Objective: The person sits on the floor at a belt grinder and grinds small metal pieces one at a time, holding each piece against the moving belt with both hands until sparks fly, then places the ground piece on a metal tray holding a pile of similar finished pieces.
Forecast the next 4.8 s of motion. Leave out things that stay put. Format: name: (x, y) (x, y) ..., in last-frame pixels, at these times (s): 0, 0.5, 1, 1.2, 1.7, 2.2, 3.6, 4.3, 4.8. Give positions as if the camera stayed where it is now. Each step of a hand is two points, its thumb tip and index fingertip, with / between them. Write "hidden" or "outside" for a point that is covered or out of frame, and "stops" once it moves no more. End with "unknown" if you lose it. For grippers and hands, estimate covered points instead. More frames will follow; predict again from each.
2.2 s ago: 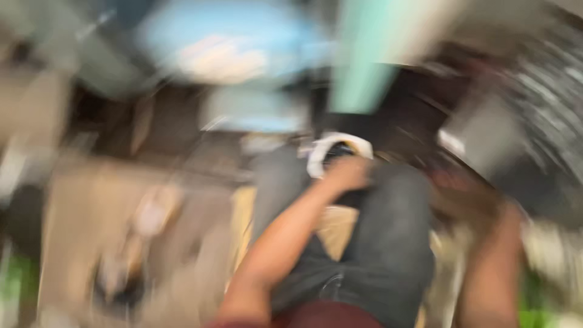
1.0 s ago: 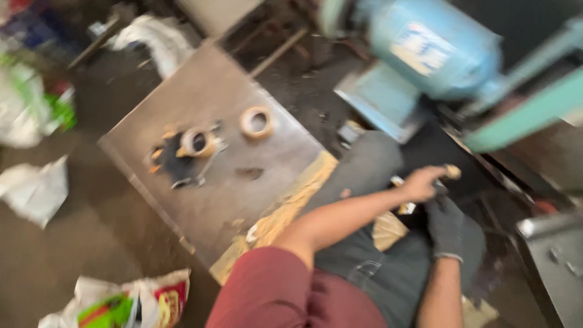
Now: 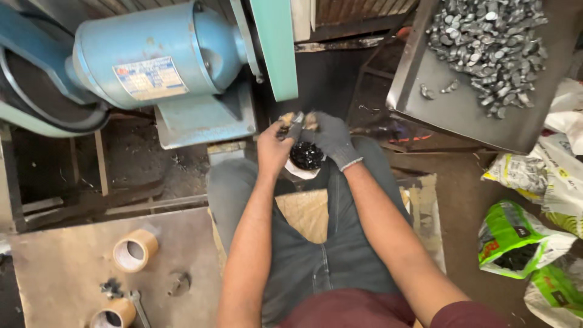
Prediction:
small curved metal piece: (298, 118) (296, 107) (297, 122) (297, 124) (287, 109) (296, 115) hidden hidden hidden
small curved metal piece: (425, 92) (425, 92) (425, 92) (425, 92) (425, 92) (425, 92) hidden (295, 111) (304, 127)
left hand: (291, 135)/(288, 124) (282, 125)/(290, 116) (286, 134)/(285, 122) (288, 130)/(285, 124) (280, 123)/(276, 116) (285, 125)/(291, 117) (285, 139)/(277, 124) (279, 127)/(285, 118) (287, 133)/(288, 135)
right hand: (298, 133)/(303, 119) (305, 106)/(299, 106) (301, 136)/(303, 121) (297, 134)/(298, 127) (293, 119)/(292, 119) (304, 110)/(303, 106) (286, 156)/(287, 153) (287, 118)/(289, 121) (300, 132)/(298, 119)

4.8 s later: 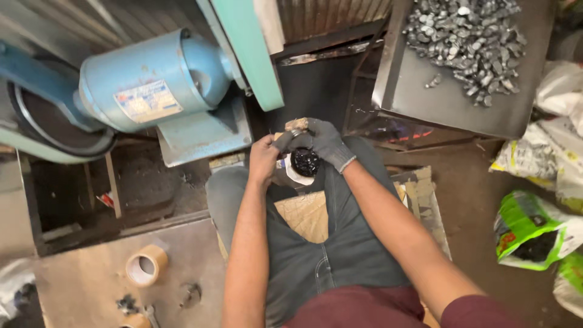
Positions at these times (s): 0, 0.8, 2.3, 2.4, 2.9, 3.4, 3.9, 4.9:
small curved metal piece: (296, 133) (287, 134) (288, 112) (287, 111) hidden hidden hidden hidden
small curved metal piece: (434, 81) (434, 81) (434, 81) (434, 81) (370, 111) (298, 145) (283, 121) (289, 116)
left hand: (283, 141)/(284, 143) (280, 145)/(278, 131) (268, 132)/(283, 120) (265, 133)/(279, 122) (302, 157)/(300, 145) (282, 158)/(281, 135) (273, 142)/(280, 132) (274, 132)/(284, 121)
right hand: (293, 139)/(291, 127) (292, 141)/(294, 130) (290, 98)/(287, 99) (291, 105)/(288, 104) (416, 72)/(432, 64) (296, 154)/(298, 130) (283, 131)/(283, 130) (293, 104)/(290, 108)

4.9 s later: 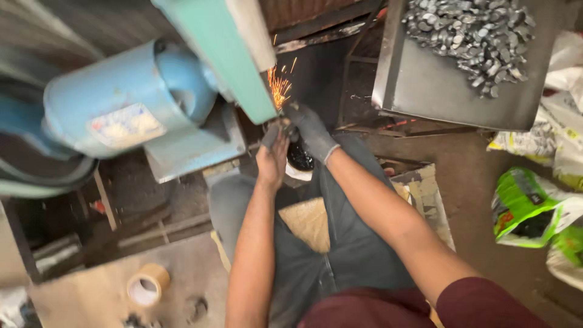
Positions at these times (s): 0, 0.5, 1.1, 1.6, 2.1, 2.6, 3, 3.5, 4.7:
small curved metal piece: (281, 118) (283, 135) (272, 122) (288, 130) (279, 117) hidden hidden hidden hidden
small curved metal piece: hidden hidden hidden hidden hidden hidden (402, 88) (316, 131) (277, 125)
left hand: (267, 134)/(277, 121) (273, 147)/(270, 134) (271, 134)/(268, 127) (274, 142)/(277, 133) (259, 137)/(274, 129) (302, 164)/(301, 150) (310, 171)/(304, 152) (307, 151)/(309, 120) (271, 145)/(277, 133)
right hand: (286, 104)/(282, 108) (289, 146)/(284, 138) (280, 130)/(281, 128) (289, 134)/(294, 124) (284, 106)/(280, 102) (468, 85)/(490, 80) (402, 92)/(409, 88) (336, 134)/(331, 134) (280, 137)/(282, 135)

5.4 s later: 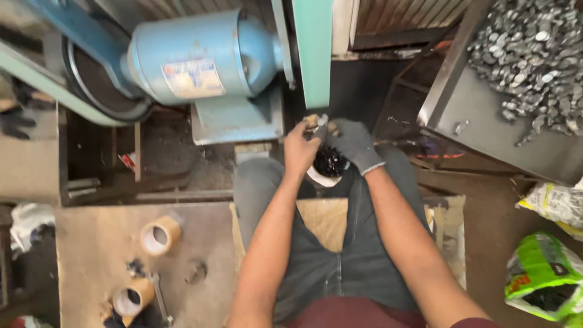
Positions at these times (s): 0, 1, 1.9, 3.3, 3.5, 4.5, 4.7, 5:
small curved metal piece: (322, 120) (326, 132) (324, 123) hidden hidden hidden hidden hidden
small curved metal piece: (461, 127) (461, 127) (461, 127) (382, 119) (331, 148) (322, 125) (325, 130) (317, 113)
left hand: (316, 135)/(313, 125) (315, 141)/(314, 129) (309, 130)/(307, 123) (336, 145)/(342, 133) (319, 146)/(320, 133) (311, 138)/(319, 130) (310, 142)/(318, 130) (325, 124)/(325, 107)
right hand: (323, 135)/(326, 126) (330, 142)/(331, 128) (324, 129)/(323, 118) (384, 128)/(386, 117) (329, 154)/(330, 146) (318, 137)/(318, 138) (323, 141)/(326, 143) (332, 117)/(327, 116)

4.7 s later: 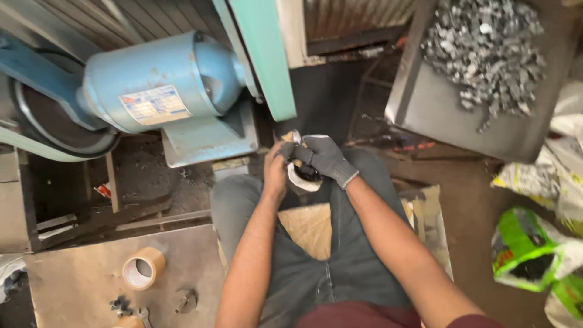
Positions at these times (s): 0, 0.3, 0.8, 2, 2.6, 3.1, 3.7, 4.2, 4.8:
small curved metal piece: (296, 138) (286, 122) (296, 141) (290, 123) (295, 136) (297, 117) hidden hidden hidden
small curved metal piece: hidden hidden hidden hidden hidden hidden hidden (353, 140) (312, 149)
left hand: (284, 151)/(291, 138) (297, 131)/(295, 115) (303, 136)/(307, 126) (281, 141)/(279, 132) (280, 141)/(280, 133) (275, 141)/(291, 126) (323, 204)/(334, 189) (312, 166)/(314, 144) (312, 158)/(300, 139)
right hand: (296, 148)/(300, 150) (303, 123)/(298, 122) (314, 135)/(308, 126) (295, 135)/(293, 130) (297, 139)/(297, 125) (300, 108)/(298, 109) (452, 66)/(468, 51) (357, 149)/(360, 134) (314, 165)/(317, 151)

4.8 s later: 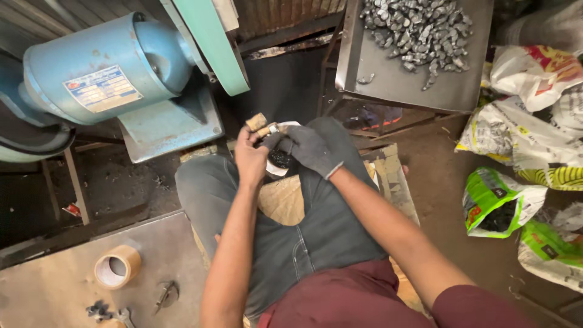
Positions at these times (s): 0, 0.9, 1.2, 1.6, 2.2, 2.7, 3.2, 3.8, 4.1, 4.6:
small curved metal piece: (274, 128) (255, 119) (261, 122) (257, 103) (253, 112) (257, 110) (258, 104) (257, 103) (255, 102) hidden
small curved metal piece: (366, 79) (366, 79) (366, 79) (366, 79) (366, 79) (366, 79) (366, 79) (366, 79) (366, 79) (325, 95)
left hand: (275, 137)/(262, 120) (252, 138)/(246, 127) (252, 129)/(253, 132) (244, 119)/(256, 109) (245, 130)/(242, 123) (248, 121)/(247, 116) (244, 120)/(257, 110) (248, 126)/(253, 114) (236, 128)/(252, 110) (284, 146)/(282, 136)
right hand: (278, 144)/(280, 131) (259, 132)/(261, 119) (264, 123)/(259, 114) (263, 93)/(260, 97) (257, 122)/(259, 121) (257, 115)/(256, 106) (260, 90)/(260, 89) (264, 97)/(261, 94) (260, 90)/(259, 92) (385, 85)/(385, 70)

